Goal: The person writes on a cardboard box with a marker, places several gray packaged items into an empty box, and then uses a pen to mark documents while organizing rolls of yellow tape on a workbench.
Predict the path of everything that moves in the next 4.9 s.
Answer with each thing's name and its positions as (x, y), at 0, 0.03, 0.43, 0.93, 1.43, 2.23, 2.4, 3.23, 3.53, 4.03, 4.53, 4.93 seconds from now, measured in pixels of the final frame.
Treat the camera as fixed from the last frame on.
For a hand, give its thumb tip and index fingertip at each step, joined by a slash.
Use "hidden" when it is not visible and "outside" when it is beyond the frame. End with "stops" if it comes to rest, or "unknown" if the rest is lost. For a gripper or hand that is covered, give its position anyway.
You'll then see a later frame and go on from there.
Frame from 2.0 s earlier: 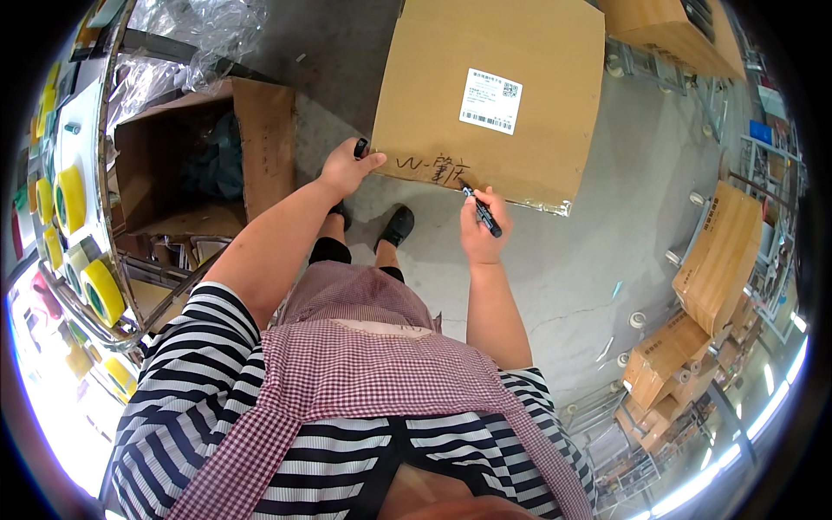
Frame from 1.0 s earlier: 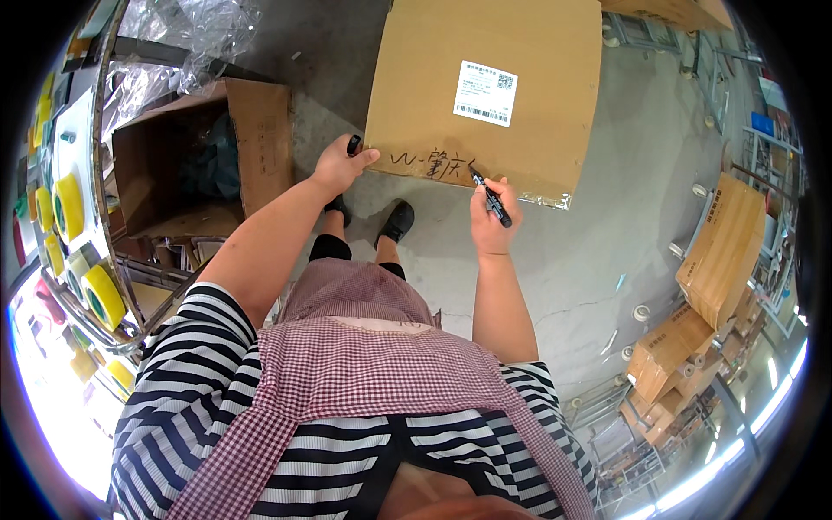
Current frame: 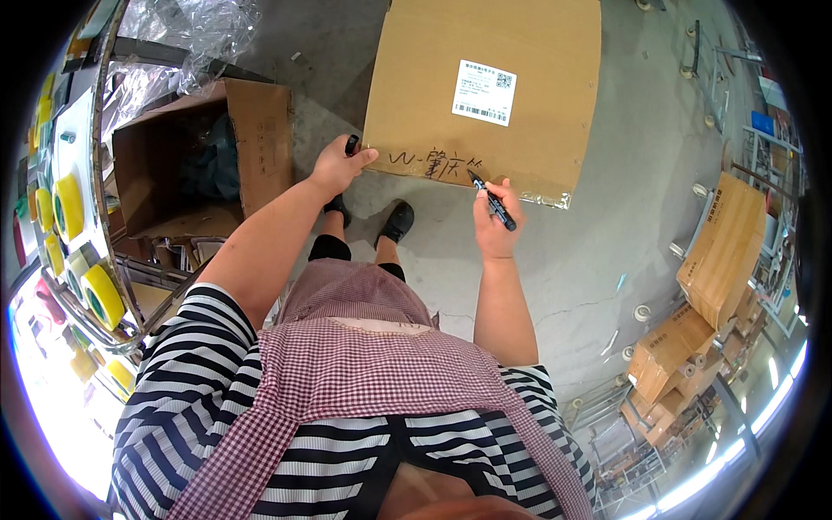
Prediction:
black marker pen: (494, 201) (493, 202) (492, 206) (505, 206) (512, 201) (511, 208) (510, 208) (523, 215) (524, 208) (525, 206) (537, 208) (535, 211)
right hand: (484, 192)/(489, 189) (483, 193)/(487, 190) (482, 196)/(487, 191) (493, 193)/(498, 191) (498, 190)/(504, 188) (500, 197)/(508, 195) (499, 199)/(505, 196) (511, 203)/(517, 201) (515, 198)/(522, 194) (516, 196)/(522, 192) (527, 196)/(533, 194) (526, 200)/(533, 198)

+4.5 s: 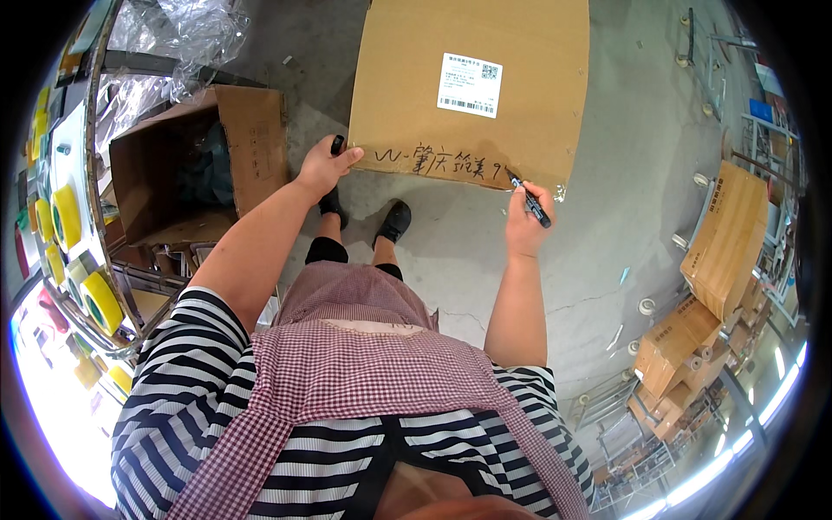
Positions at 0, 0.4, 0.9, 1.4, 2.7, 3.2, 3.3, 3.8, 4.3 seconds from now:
black marker pen: (530, 200) (529, 203) (552, 208) (564, 214) (346, 163) (45, 257) (62, 252) (47, 249) (47, 249)
black marker cap: (338, 144) (338, 144) (336, 142) (336, 143) (288, 160) (46, 289) (61, 277) (51, 268) (51, 268)
large cardboard box with white label: (469, 84) (469, 84) (469, 84) (469, 84) (469, 84) (469, 84) (469, 84) (469, 84) (471, 47)
left hand: (362, 147)/(350, 152) (361, 146)/(349, 152) (362, 146)/(347, 153) (361, 147)/(345, 154) (277, 184)/(274, 164) (55, 272)/(47, 263) (69, 269)/(62, 260) (82, 168)/(70, 131) (134, 132)/(134, 106)
right hand: (519, 188)/(525, 186) (519, 193)/(525, 190) (541, 196)/(544, 195) (556, 203)/(559, 202) (344, 149)/(337, 153) (316, 106)/(322, 101) (333, 120)/(334, 115) (431, 183)/(439, 177) outside

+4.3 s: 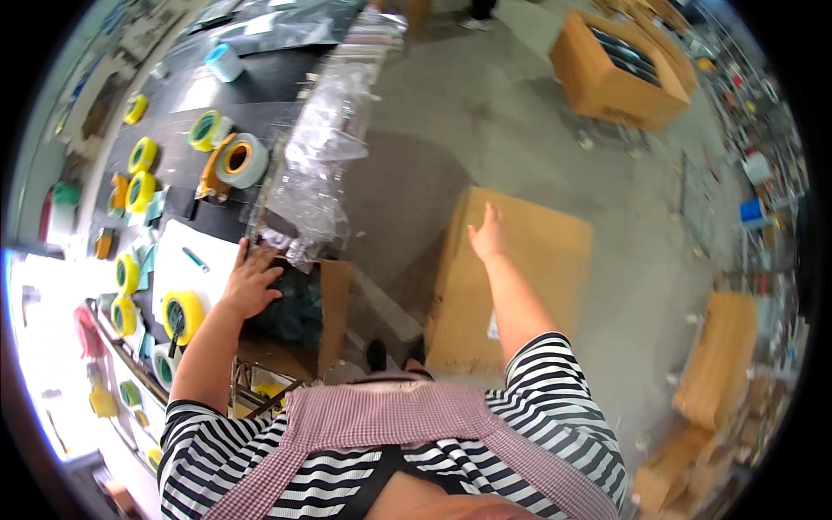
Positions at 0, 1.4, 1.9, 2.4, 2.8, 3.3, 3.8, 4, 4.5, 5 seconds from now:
large cardboard box with white label: (511, 281) (640, 256) (658, 351) (703, 267) (725, 211) (737, 203) (724, 176) (721, 166) (710, 178) (710, 184)
metal cart with T-handle: (695, 205) (695, 205) (695, 205) (695, 205) (695, 205) (695, 205) (695, 205) (695, 205) (666, 169) (665, 165)
left hand: (279, 293)/(280, 270) (403, 212)/(401, 210) (551, 136)/(554, 133) (542, 142)/(533, 139) (638, 108)/(635, 106) (666, 115)/(661, 113) (679, 124)/(675, 123) (672, 120)/(666, 119) (666, 118)/(662, 118) (674, 124)/(670, 126)
right hand: (468, 228)/(490, 205) (687, 322)/(689, 331) (701, 349)/(702, 357) (752, 275)/(753, 281) (772, 244)/(772, 249) (778, 209)/(777, 212) (720, 137)/(718, 139) (724, 133)/(724, 136) (717, 142)/(716, 144) (714, 147)/(712, 148)

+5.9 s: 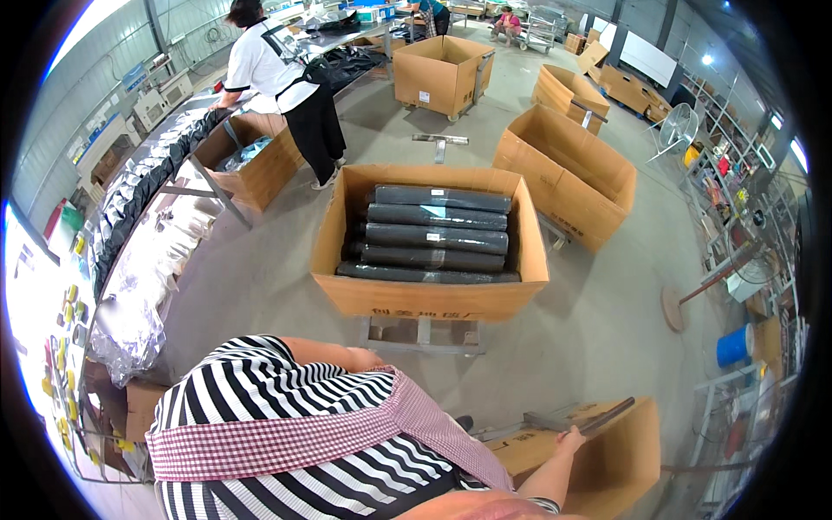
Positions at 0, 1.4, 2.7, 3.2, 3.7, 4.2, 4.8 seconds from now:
large cardboard box with white label: (585, 461) outside (110, 433) (129, 416) (122, 392) (109, 373) (93, 315)
metal cart with T-handle: (533, 426) (313, 508) (171, 414) (171, 414) (175, 388) (180, 387) hidden
left hand: (378, 378)/(382, 373) (196, 390)/(203, 383) unknown
right hand: (575, 426)/(574, 431) outside (208, 438)/(219, 445) (206, 433)/(215, 438) (212, 429)/(220, 432) (207, 397)/(222, 401) (194, 347)/(202, 338)

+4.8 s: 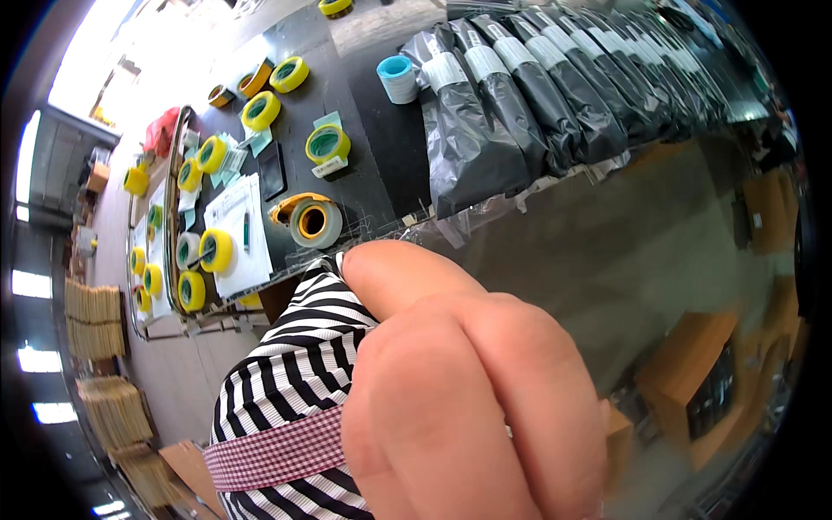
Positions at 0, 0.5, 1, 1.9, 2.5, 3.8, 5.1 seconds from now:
white label roll with blue core: (398, 79) (406, 69) (331, 75) (323, 75) (323, 75) hidden hidden
bunch of three gray packages: (494, 110) (494, 110) (494, 110) (478, 95) (687, 139) (561, 491) (536, 472)
left hand: outside (416, 81)/(405, 66) (331, 83)/(329, 82) (469, 102)/(451, 101) (594, 156)/(601, 93) (573, 476)/(591, 477) (523, 476)/(532, 459)
right hand: (588, 399)/(602, 397) (597, 290)/(604, 281) (609, 216)/(612, 206) (500, 103)/(528, 87) (651, 197)/(727, 208) (555, 475)/(536, 482) (521, 489)/(524, 488)

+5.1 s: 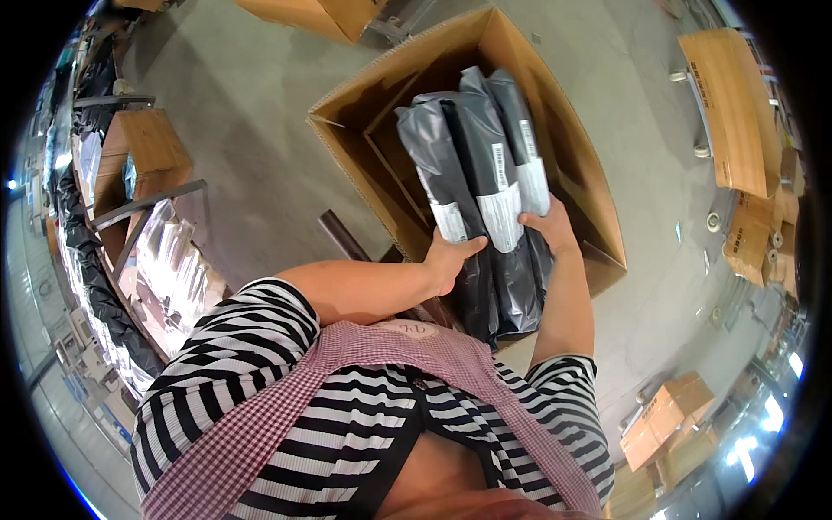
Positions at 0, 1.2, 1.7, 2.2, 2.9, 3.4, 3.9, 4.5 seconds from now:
bunch of three gray packages: (484, 201) (448, 191) (442, 193) (447, 199) (444, 189) (437, 199) (444, 192) hidden
left hand: (484, 238)/(463, 215) (396, 296)/(407, 275) (397, 299)/(412, 279) (389, 301)/(407, 279) (390, 294)/(403, 277) (393, 295)/(409, 274) (412, 292)/(425, 272) (220, 310)/(213, 302)
right hand: (519, 217)/(529, 192) (488, 191)/(500, 176) (473, 187)/(476, 173) (486, 205)/(496, 187) (456, 207)/(468, 185) (483, 213)/(483, 200) (469, 221)/(490, 210) (241, 188)/(239, 160)

